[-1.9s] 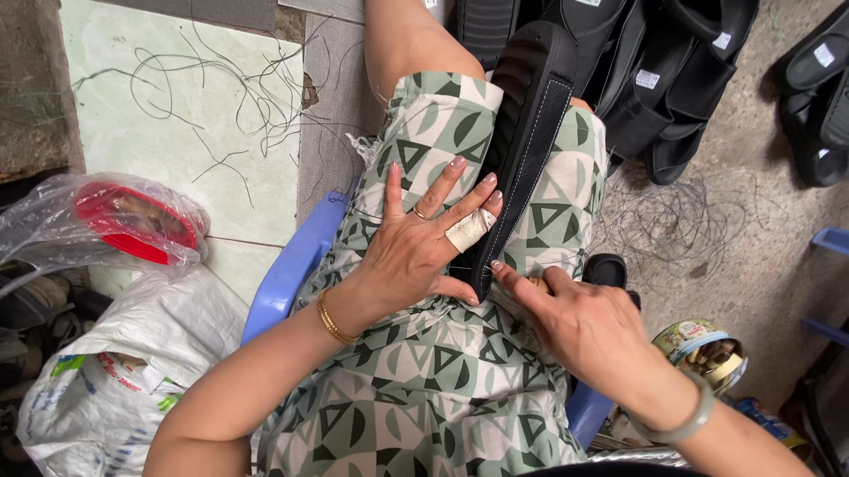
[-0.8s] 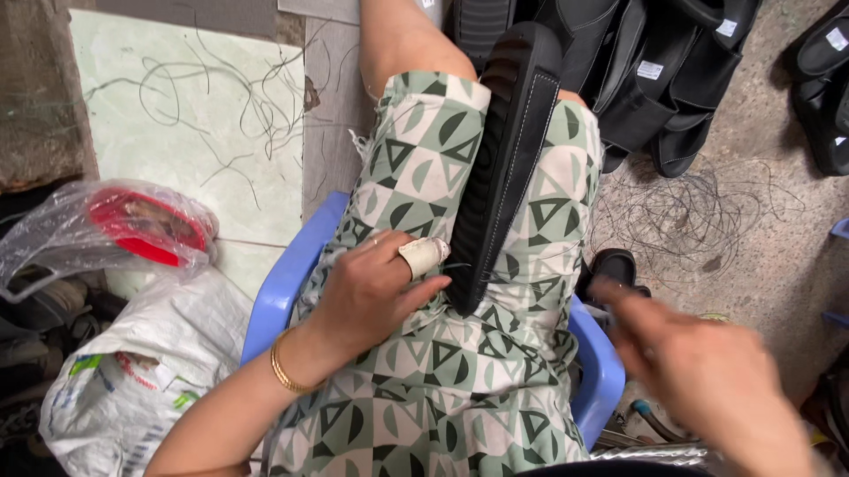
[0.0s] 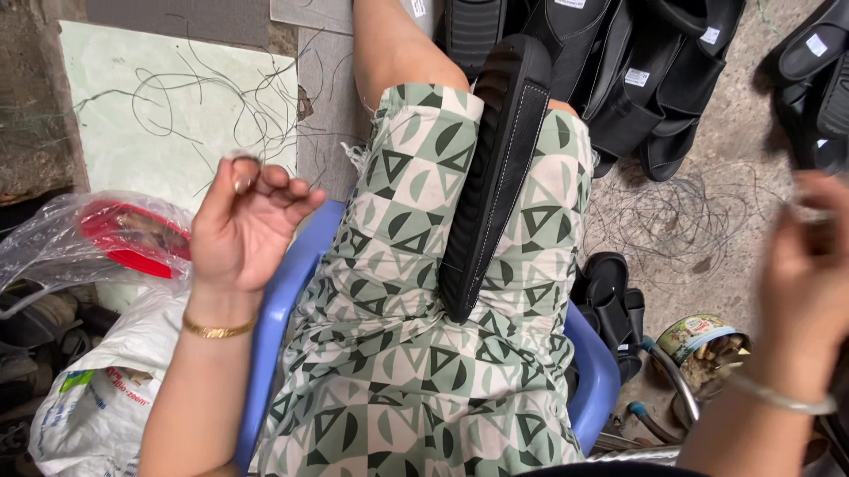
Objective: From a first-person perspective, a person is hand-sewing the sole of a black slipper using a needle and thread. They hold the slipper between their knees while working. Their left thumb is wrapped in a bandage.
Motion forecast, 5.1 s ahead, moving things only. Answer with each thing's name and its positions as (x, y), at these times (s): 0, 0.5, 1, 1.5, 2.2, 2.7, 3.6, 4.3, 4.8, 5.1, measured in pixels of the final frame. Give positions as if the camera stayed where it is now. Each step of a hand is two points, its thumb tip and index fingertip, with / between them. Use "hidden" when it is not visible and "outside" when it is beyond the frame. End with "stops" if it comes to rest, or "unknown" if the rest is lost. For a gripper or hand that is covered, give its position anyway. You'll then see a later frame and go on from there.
wooden-handled sewing awl: (789, 250) (569, 295) (555, 292) (541, 289) (512, 286) (511, 284) hidden (521, 284) (557, 290) (596, 288)
left hand: (234, 162)/(250, 194) (267, 83)/(272, 110) (384, 216)/(382, 150) (469, 316)/(493, 198) (458, 357)/(452, 346) (424, 237)/(434, 244) (477, 301)/(457, 261) (432, 263)/(405, 278) (346, 137)/(357, 162) (336, 117)/(329, 147)

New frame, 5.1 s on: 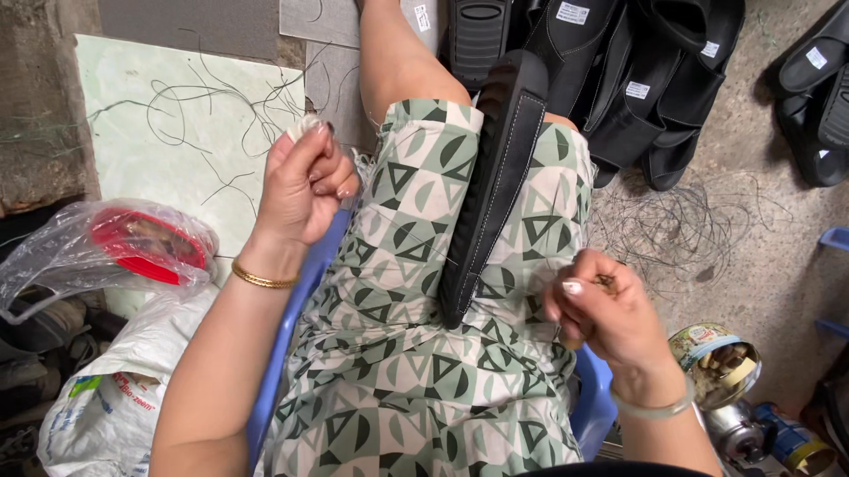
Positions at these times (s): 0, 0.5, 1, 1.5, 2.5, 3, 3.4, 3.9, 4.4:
wooden-handled sewing awl: (590, 302) (529, 291) (541, 289) (497, 287) hidden hidden (546, 284) (542, 294) (536, 286)
thin sewing thread: (454, 264) (456, 271) (456, 271) (459, 276) (463, 286) (509, 271) (458, 262) (455, 257) (460, 266)
left hand: (340, 134)/(332, 162) (459, 311)/(478, 217) (470, 329)/(490, 212) (457, 303)/(452, 238) (467, 322)/(424, 319) (398, 257)/(387, 258) (302, 139)/(315, 157) (319, 99)/(325, 121) (266, 134)/(274, 155)
right hand: (570, 286)/(584, 305) (539, 315)/(506, 271) (554, 309)/(501, 270) (510, 298)/(505, 275) (556, 352)/(578, 365) (613, 244)/(624, 248) (522, 278)/(518, 252) (522, 278)/(539, 299) (514, 291)/(528, 267)

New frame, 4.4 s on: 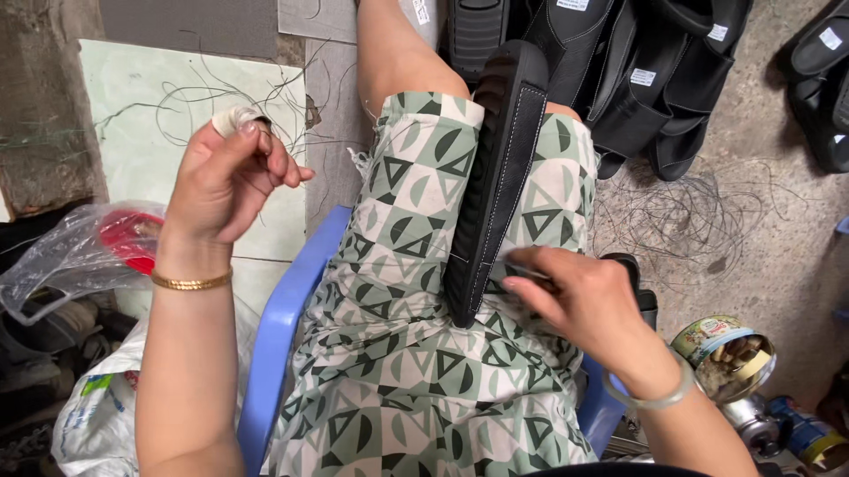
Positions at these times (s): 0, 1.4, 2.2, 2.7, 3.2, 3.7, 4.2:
black slipper with white stitching: (497, 180) (484, 243) (484, 254) (488, 249) stops
wooden-handled sewing awl: (537, 277) (541, 343) (517, 350) (515, 340) (502, 337) (498, 341) hidden
thin sewing thread: (459, 258) hidden (438, 330) (438, 330) (438, 327) (449, 327) (453, 338)
left hand: (260, 129)/(269, 150) (467, 362)/(435, 339) (447, 381)/(473, 261) (456, 370)/(486, 262) (435, 330)/(423, 325) (448, 347)/(429, 321) (458, 384)/(400, 384)
right hand: (515, 283)/(529, 258) (542, 348)/(549, 350) (515, 370)/(485, 329) (516, 360)/(491, 325) (498, 354)/(499, 309) (494, 355)/(489, 311) (534, 390)/(548, 397)

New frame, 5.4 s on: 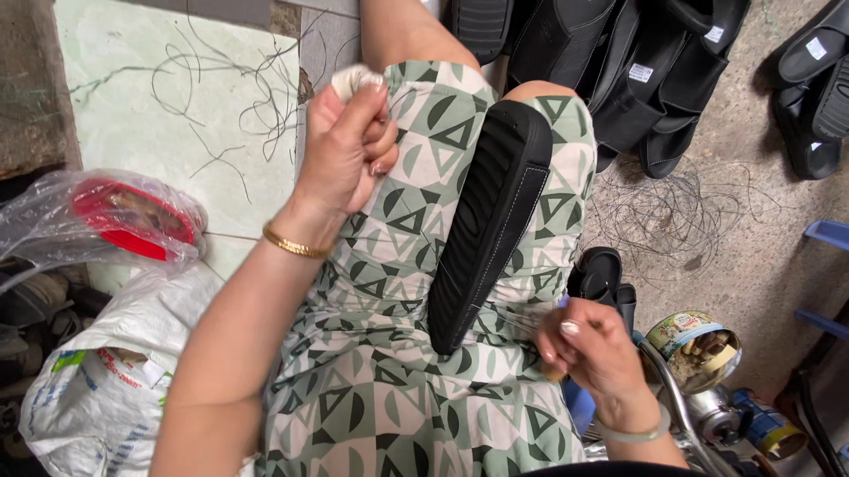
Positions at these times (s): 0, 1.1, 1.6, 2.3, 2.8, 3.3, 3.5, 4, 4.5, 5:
wooden-handled sewing awl: (557, 360) (533, 321) (499, 301) (499, 306) (526, 315) (555, 325) (533, 322) (529, 312) (519, 304) (813, 293)
thin sewing thread: (452, 268) (446, 290) (446, 290) (451, 298) (461, 303) (470, 308) (468, 307) (446, 290) (446, 290) (524, 297)
left hand: (386, 80)/(375, 108) (455, 344)/(485, 224) (461, 333)/(493, 224) (437, 310)/(446, 278) (481, 326)/(452, 298) (451, 349)/(388, 355) (449, 333)/(391, 342) (407, 283)/(387, 285) (397, 271)/(383, 281) (391, 272)/(401, 254)
right hand: (568, 319)/(580, 342) (527, 340)/(489, 292) (492, 318)/(494, 298) (494, 322)/(495, 278) (563, 328)/(555, 266) (523, 330)/(534, 320) (526, 300)/(510, 301) (501, 302)/(514, 297) (501, 286)/(492, 286) (776, 261)/(780, 256)

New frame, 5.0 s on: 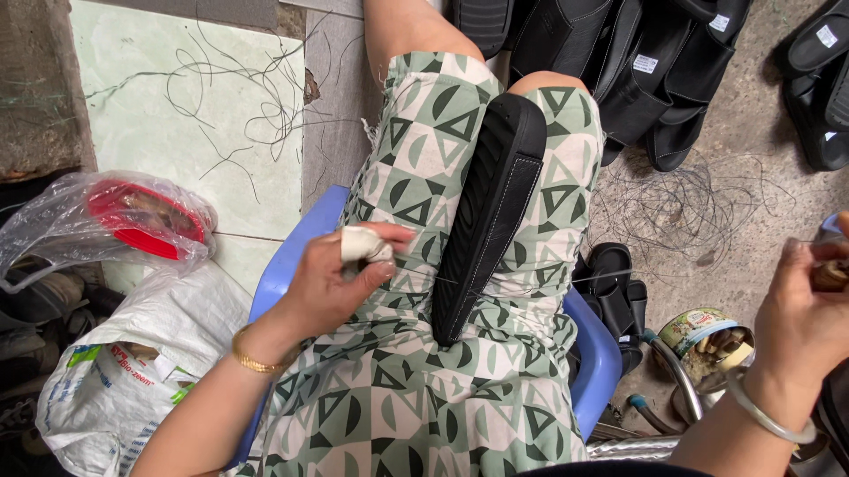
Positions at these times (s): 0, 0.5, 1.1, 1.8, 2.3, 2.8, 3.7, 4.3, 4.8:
wooden-handled sewing awl: (829, 276) (572, 340) (538, 304) (533, 295) (512, 296) (504, 291) (532, 306) (800, 241) (554, 335)
thin sewing thread: (531, 285) (459, 255) (456, 272) (456, 272) (456, 272) (454, 272) (454, 276) (452, 262) (458, 252)
left hand: (397, 259)/(407, 242) (410, 11)/(400, 46) (443, 287)/(457, 186) (472, 323)/(501, 207) (454, 295)/(451, 239) (449, 290)/(455, 247) (427, 273)/(405, 280) (371, 206)/(369, 185) (421, 68)/(405, 92)
right hand: (789, 244)/(793, 239) (621, 291)/(619, 318) (537, 326)/(510, 277) (527, 312)/(507, 254) (498, 316)/(508, 258) (504, 302)/(499, 260) (517, 302)/(507, 288) (749, 217)/(766, 220) (605, 291)/(600, 318)

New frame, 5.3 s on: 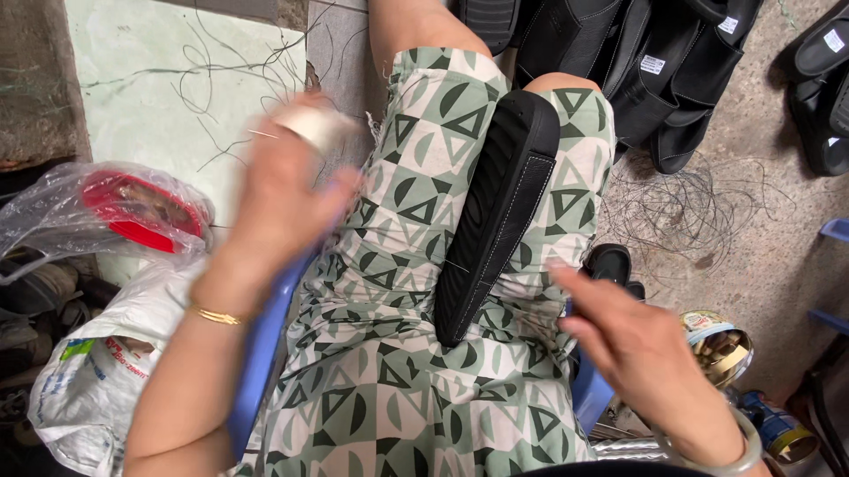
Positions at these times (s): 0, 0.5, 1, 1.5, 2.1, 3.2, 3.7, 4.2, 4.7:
wooden-handled sewing awl: (546, 319) (537, 299) (508, 280) (507, 291) hidden (559, 289) (611, 318) (540, 290) (540, 286)
thin sewing thread: (456, 266) (456, 266) hidden hidden (476, 268) (463, 247) (462, 252) (461, 257) hidden
left hand: (356, 189)/(340, 139) (464, 327)/(496, 196) (467, 322)/(505, 199) (445, 300)/(453, 294) (481, 313)/(438, 293) (406, 71)/(405, 98) (374, 52)/(364, 71) (467, 325)/(494, 191) (472, 319)/(511, 197)
right hand: (572, 321)/(566, 266) (536, 321)/(503, 269) (499, 294)/(504, 271) (507, 304)/(524, 277) (613, 358)/(602, 299) (535, 279)/(543, 260) (626, 294)/(628, 297) (541, 311)/(510, 264) (542, 299)/(507, 260)

